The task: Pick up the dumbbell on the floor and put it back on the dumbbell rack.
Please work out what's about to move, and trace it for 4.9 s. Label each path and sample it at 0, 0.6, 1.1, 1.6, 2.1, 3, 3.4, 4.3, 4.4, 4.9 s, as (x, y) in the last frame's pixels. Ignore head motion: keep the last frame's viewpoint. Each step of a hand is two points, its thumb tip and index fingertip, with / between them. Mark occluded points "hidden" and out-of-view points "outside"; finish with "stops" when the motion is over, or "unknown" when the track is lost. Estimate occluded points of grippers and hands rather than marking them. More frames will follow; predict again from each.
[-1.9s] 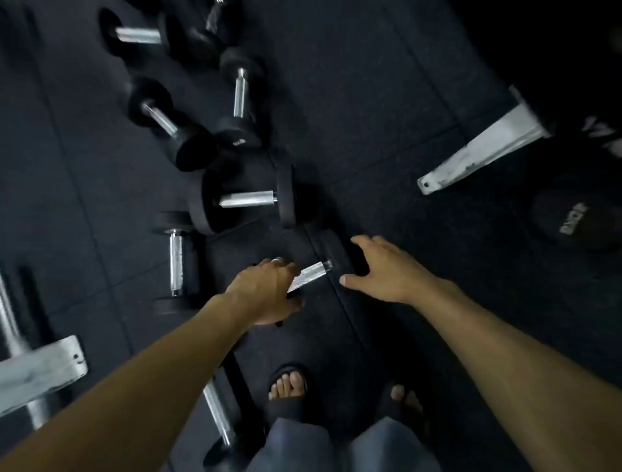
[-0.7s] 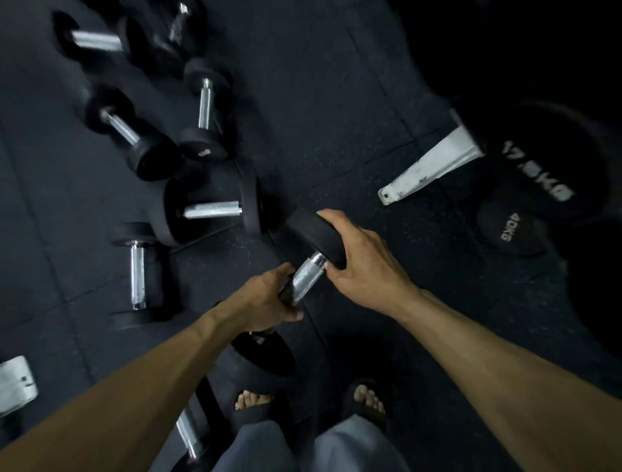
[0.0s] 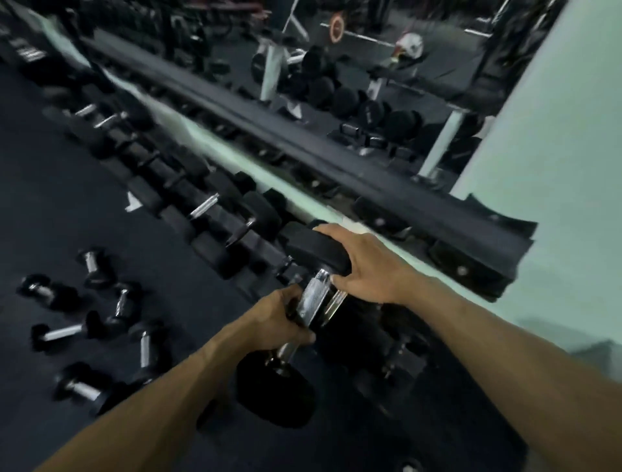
large black dumbbell with chrome handle: (303, 316) (499, 220) (490, 227) (488, 233) stops
left hand: (313, 341)/(306, 312) (508, 234)/(483, 216) (507, 237)/(482, 223) (459, 214)/(439, 212) (293, 414)/(259, 385) outside outside outside outside outside
right hand: (331, 278)/(310, 231) (521, 185)/(502, 155) (516, 196)/(501, 166) (470, 172)/(454, 143) (296, 331)/(272, 287) outside outside outside outside outside

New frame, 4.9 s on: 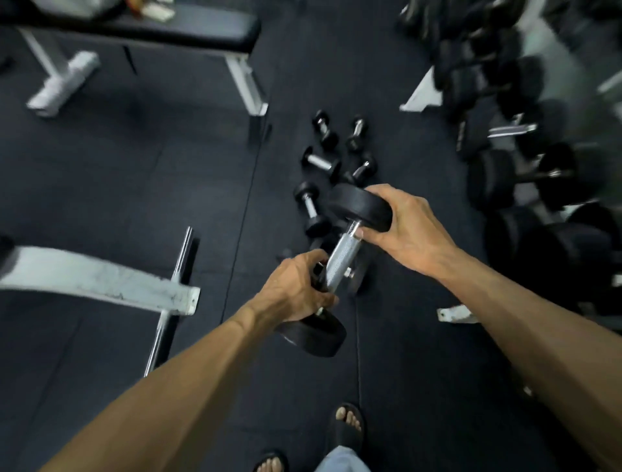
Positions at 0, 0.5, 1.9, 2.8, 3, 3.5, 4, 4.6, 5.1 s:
medium black dumbbell with chrome handle: (338, 265) outside outside outside stops
left hand: (336, 299)/(333, 269) outside outside outside outside (559, 195)/(518, 181) (340, 225)/(322, 220) (280, 274)/(272, 271) (279, 290)/(274, 280)
right hand: (355, 234)/(358, 195) outside outside outside outside (580, 128)/(555, 96) (345, 194)/(340, 178) (286, 251)/(283, 237) (288, 262)/(281, 248)

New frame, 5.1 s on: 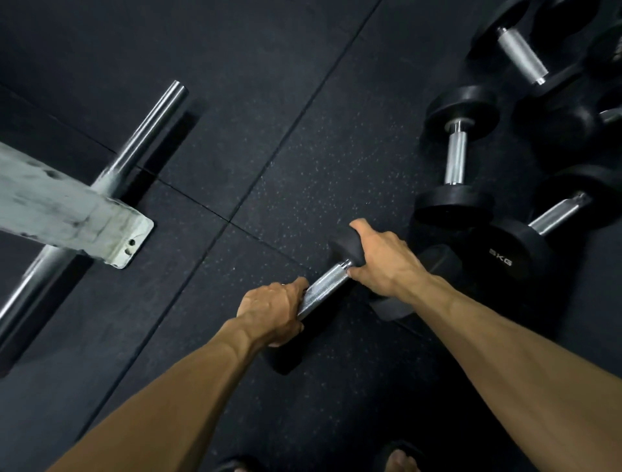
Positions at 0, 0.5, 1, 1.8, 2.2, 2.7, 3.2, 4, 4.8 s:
left hand: (301, 318)/(302, 287) (304, 331)/(304, 290) unknown
right hand: (350, 268)/(351, 225) (364, 256)/(360, 205) unknown

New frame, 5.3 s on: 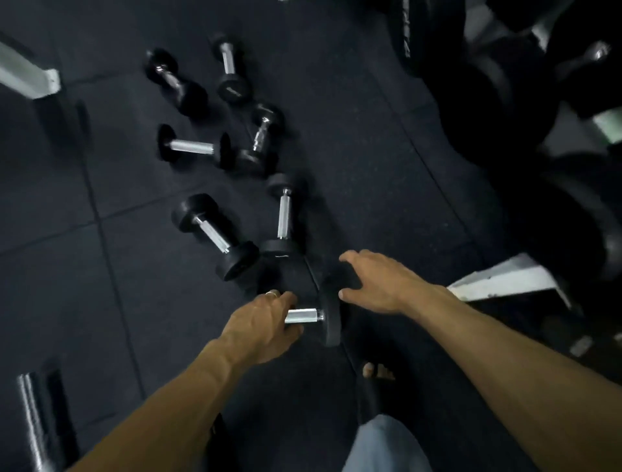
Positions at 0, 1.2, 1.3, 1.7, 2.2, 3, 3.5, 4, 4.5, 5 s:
large black dumbbell with chrome handle: (299, 315) (293, 328) (294, 331) (322, 298) hidden hidden outside outside outside outside
right hand: (340, 292)/(341, 254) (320, 320)/(330, 284) (320, 320)/(326, 282) (368, 283)/(363, 218) unknown

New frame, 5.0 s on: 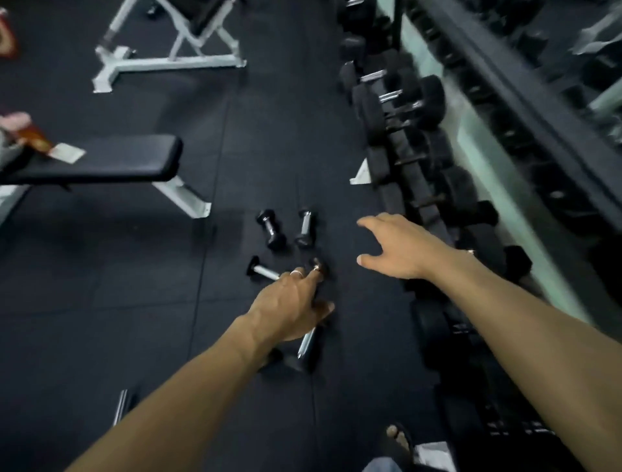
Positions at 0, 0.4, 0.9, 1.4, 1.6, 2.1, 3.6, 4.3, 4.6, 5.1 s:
black 5 kg dumbbell with chrome handle: (307, 342) (307, 342) (307, 342) (308, 334) (309, 334) (315, 322) (621, 135) outside outside outside
left hand: (332, 302)/(321, 278) (279, 338)/(270, 322) (305, 333)/(298, 325) (310, 348)/(306, 337) (311, 350)/(307, 337) (315, 339)/(312, 327) (596, 171)/(597, 151) outside outside/(615, 157) (503, 131)/(496, 118)
right hand: (357, 257)/(359, 217) (301, 304)/(301, 276) (310, 314)/(311, 295) (311, 327)/(309, 310) (315, 324)/(309, 310) (324, 313)/(317, 297) outside outside outside (528, 106)/(528, 84)

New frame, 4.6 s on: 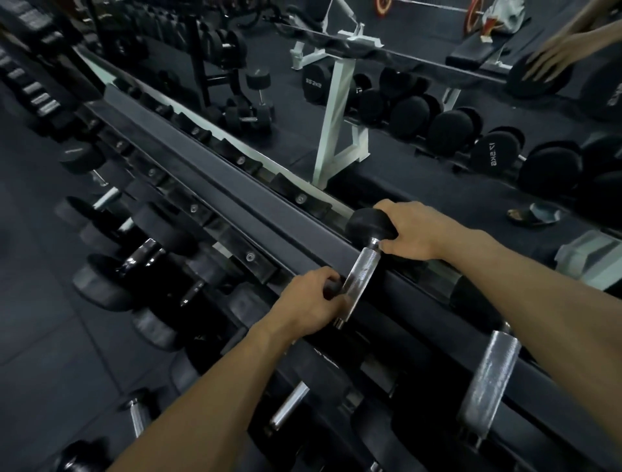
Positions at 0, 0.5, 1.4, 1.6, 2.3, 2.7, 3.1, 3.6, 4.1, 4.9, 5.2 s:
black 5 kg dumbbell with chrome handle: (357, 282) (342, 272) stops
black round-head dumbbell with chrome handle: outside outside outside outside outside outside outside outside outside (257, 221) (256, 217)
left hand: (349, 294)/(341, 283) (200, 351)/(187, 323) outside outside outside outside outside outside outside (261, 252)/(257, 230) (257, 244)/(260, 222)
right hand: (380, 246)/(373, 219) (209, 300)/(196, 259) outside outside outside outside outside outside outside (270, 192)/(267, 166) (269, 188)/(272, 171)

